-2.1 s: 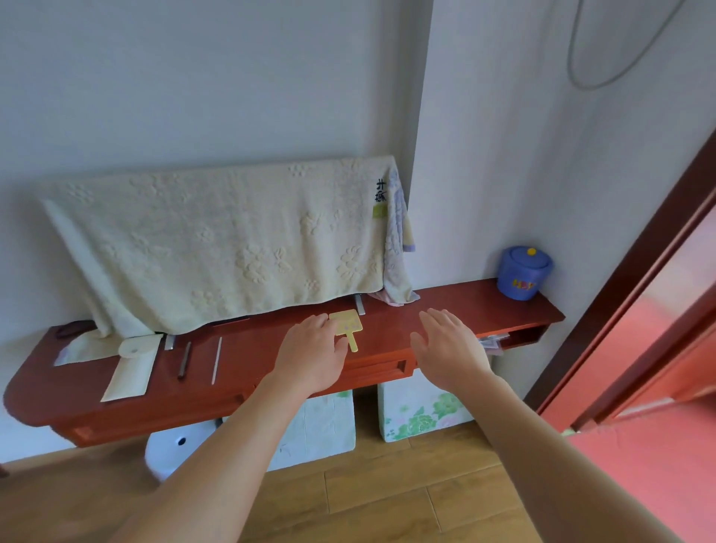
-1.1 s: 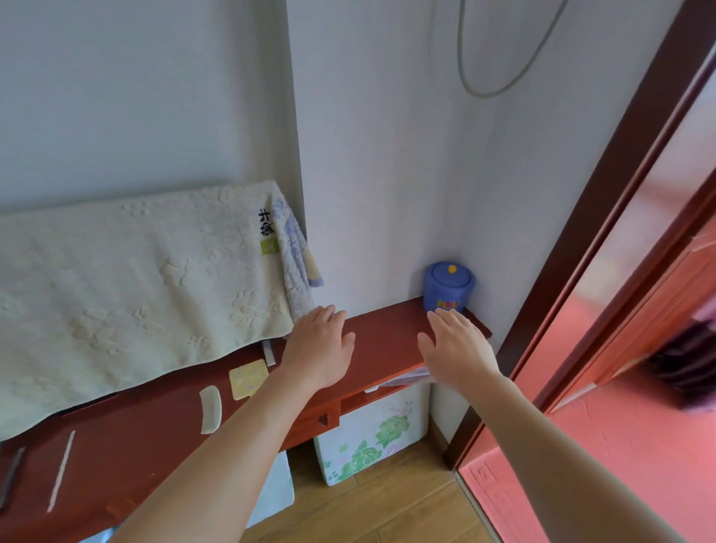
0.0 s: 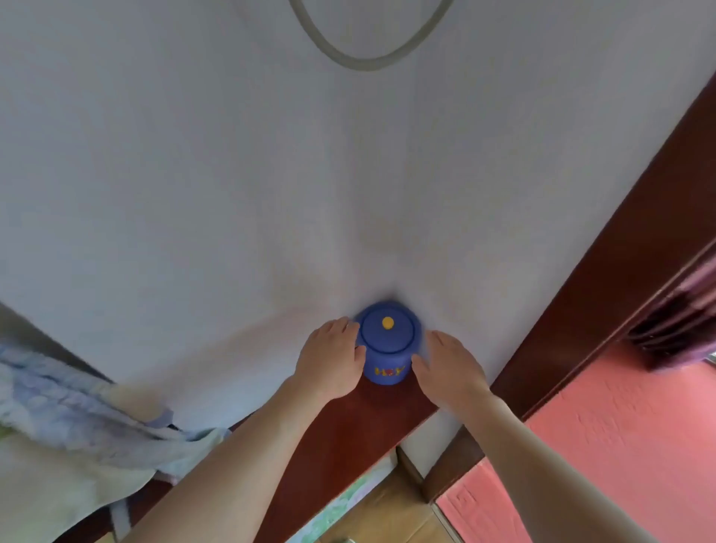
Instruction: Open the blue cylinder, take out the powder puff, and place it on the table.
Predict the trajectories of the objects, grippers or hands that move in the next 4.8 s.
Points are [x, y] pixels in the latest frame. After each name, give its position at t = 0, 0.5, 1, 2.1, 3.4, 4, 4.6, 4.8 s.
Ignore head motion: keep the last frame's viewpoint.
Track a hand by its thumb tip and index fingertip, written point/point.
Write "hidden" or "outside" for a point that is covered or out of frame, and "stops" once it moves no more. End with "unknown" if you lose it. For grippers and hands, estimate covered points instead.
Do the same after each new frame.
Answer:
blue lid with yellow knob: [388, 328] [393, 329] [387, 323] [347, 383] stops
left hand: [361, 343]/[357, 323] [389, 325]/[388, 318] [381, 315]/[382, 314] [342, 379]/[341, 376] [379, 334]/[382, 324] [389, 337]/[390, 334] [386, 337]/[388, 342] [388, 337]/[392, 341]
right hand: [415, 351]/[426, 333] [392, 352]/[412, 330] [393, 353]/[411, 336] [394, 353]/[419, 326] stops

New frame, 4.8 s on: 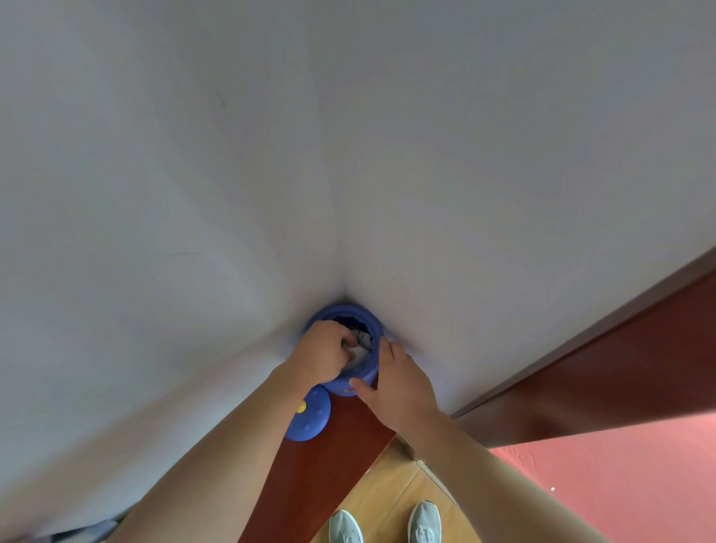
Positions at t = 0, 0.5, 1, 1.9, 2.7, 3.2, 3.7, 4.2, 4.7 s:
blue lid with yellow knob: [304, 412] [304, 412] [304, 412] [304, 412] [304, 412] [304, 412] [303, 408] [285, 381] [345, 339]
round white powder puff: [352, 356] [336, 343] [286, 389] [260, 455] [266, 455] [270, 461] stops
left hand: [344, 350]/[351, 352] [324, 331]/[330, 320] [264, 380]/[272, 372] [238, 449]/[245, 436] [240, 452]/[252, 441] [280, 417]/[277, 404] [293, 408]/[292, 415] [274, 380]/[277, 377] [335, 336]/[333, 339]

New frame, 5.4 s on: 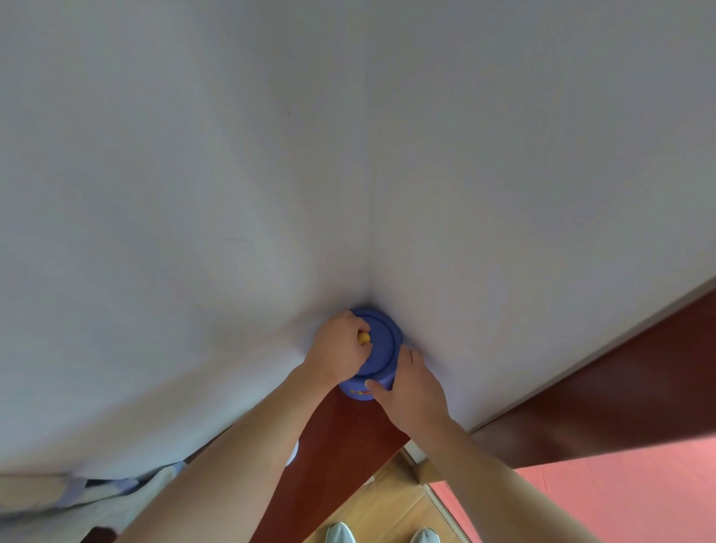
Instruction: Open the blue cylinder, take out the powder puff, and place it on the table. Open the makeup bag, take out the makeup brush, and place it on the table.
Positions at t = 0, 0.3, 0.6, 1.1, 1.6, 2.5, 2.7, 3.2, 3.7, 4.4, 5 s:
left hand: [362, 341]/[358, 346] [366, 344]/[364, 335] [360, 342]/[356, 317] [319, 362]/[306, 328] [253, 446]/[223, 400] outside outside unknown
right hand: [368, 377]/[396, 346] [368, 376]/[394, 348] [369, 372]/[395, 351] [378, 365]/[394, 331] [352, 398]/[352, 357] outside outside unknown

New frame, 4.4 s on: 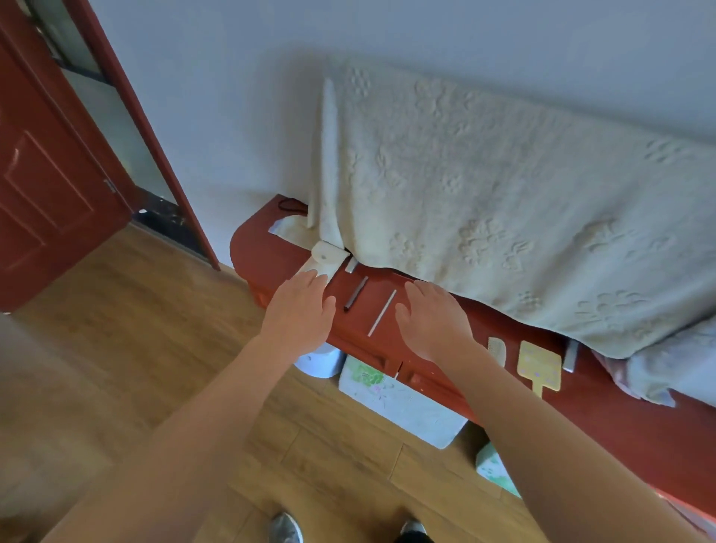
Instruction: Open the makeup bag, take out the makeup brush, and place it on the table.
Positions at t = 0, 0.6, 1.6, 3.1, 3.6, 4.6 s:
cream makeup bag with snap flap: [320, 266] [320, 266] [320, 266] [316, 269] [300, 240] [321, 228]
left hand: [330, 294]/[323, 284] [325, 252]/[324, 244] [294, 209]/[301, 206] [313, 267]/[315, 253] [297, 244]/[303, 227] [314, 235]/[327, 212]
right hand: [402, 302]/[409, 289] [385, 269]/[394, 265] [330, 229]/[342, 229] [330, 264]/[327, 259] [323, 215]/[321, 218] [379, 162]/[382, 158]

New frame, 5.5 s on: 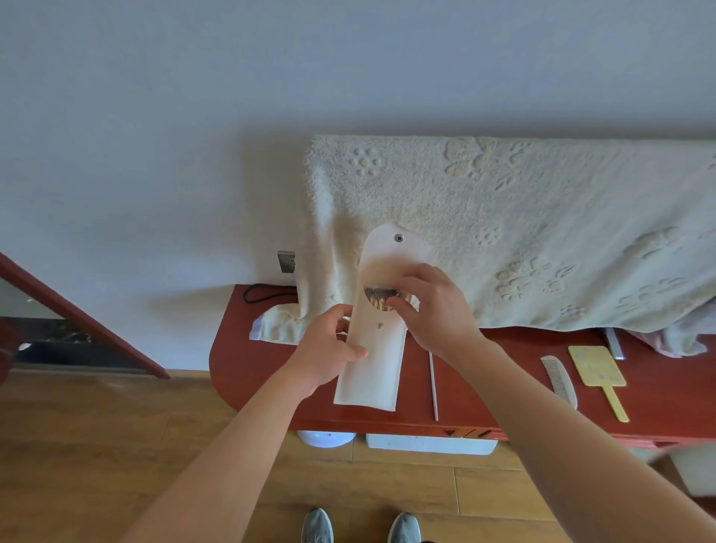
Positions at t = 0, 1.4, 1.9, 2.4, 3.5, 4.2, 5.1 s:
cream makeup bag with snap flap: [375, 341] [365, 354] [384, 347] [389, 345] [387, 355] [384, 362] [388, 365]
makeup brush in clear sleeve: hidden [445, 306] [461, 373] [449, 391] stops
left hand: [364, 353]/[366, 318] [358, 365]/[353, 334] [375, 357]/[374, 329] [382, 353]/[380, 327] [378, 362]/[376, 332] [374, 368]/[373, 335] [378, 378]/[378, 344]
right hand: [393, 299]/[394, 289] [464, 260]/[462, 261] [466, 333]/[463, 333] [450, 350]/[448, 350] [444, 340]/[444, 329] [414, 339]/[409, 319] [390, 320]/[390, 308]

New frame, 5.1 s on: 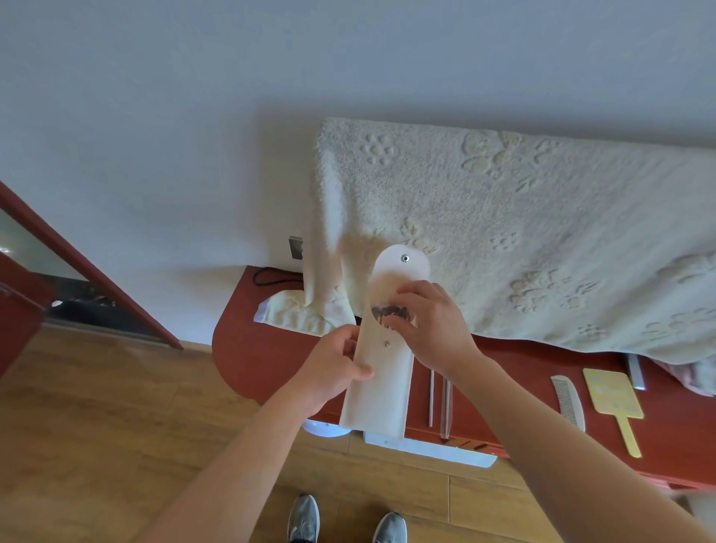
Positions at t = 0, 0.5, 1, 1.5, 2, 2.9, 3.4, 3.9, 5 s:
cream makeup bag with snap flap: [383, 364] [381, 361] [363, 359] [359, 343] [363, 330] [365, 340] [355, 346] [352, 365] [344, 364]
makeup brush in clear sleeve: hidden [401, 314] [404, 291] [403, 319] [400, 335] [403, 366] [433, 372] [468, 394] [461, 394]
left hand: [369, 375]/[375, 341] [369, 371]/[375, 338] [351, 372]/[359, 339] [349, 352]/[353, 320] [351, 337]/[355, 308] [370, 306]/[371, 301] [362, 315]/[364, 307] [360, 338]/[356, 334] [350, 343]/[341, 344]
right hand: [389, 319]/[391, 306] [405, 293]/[412, 294] [430, 252]/[433, 255] [417, 268]/[412, 246] [410, 283]/[398, 272] [403, 312]/[385, 304] [439, 320]/[428, 312] [470, 349]/[461, 353] [463, 353]/[457, 350]

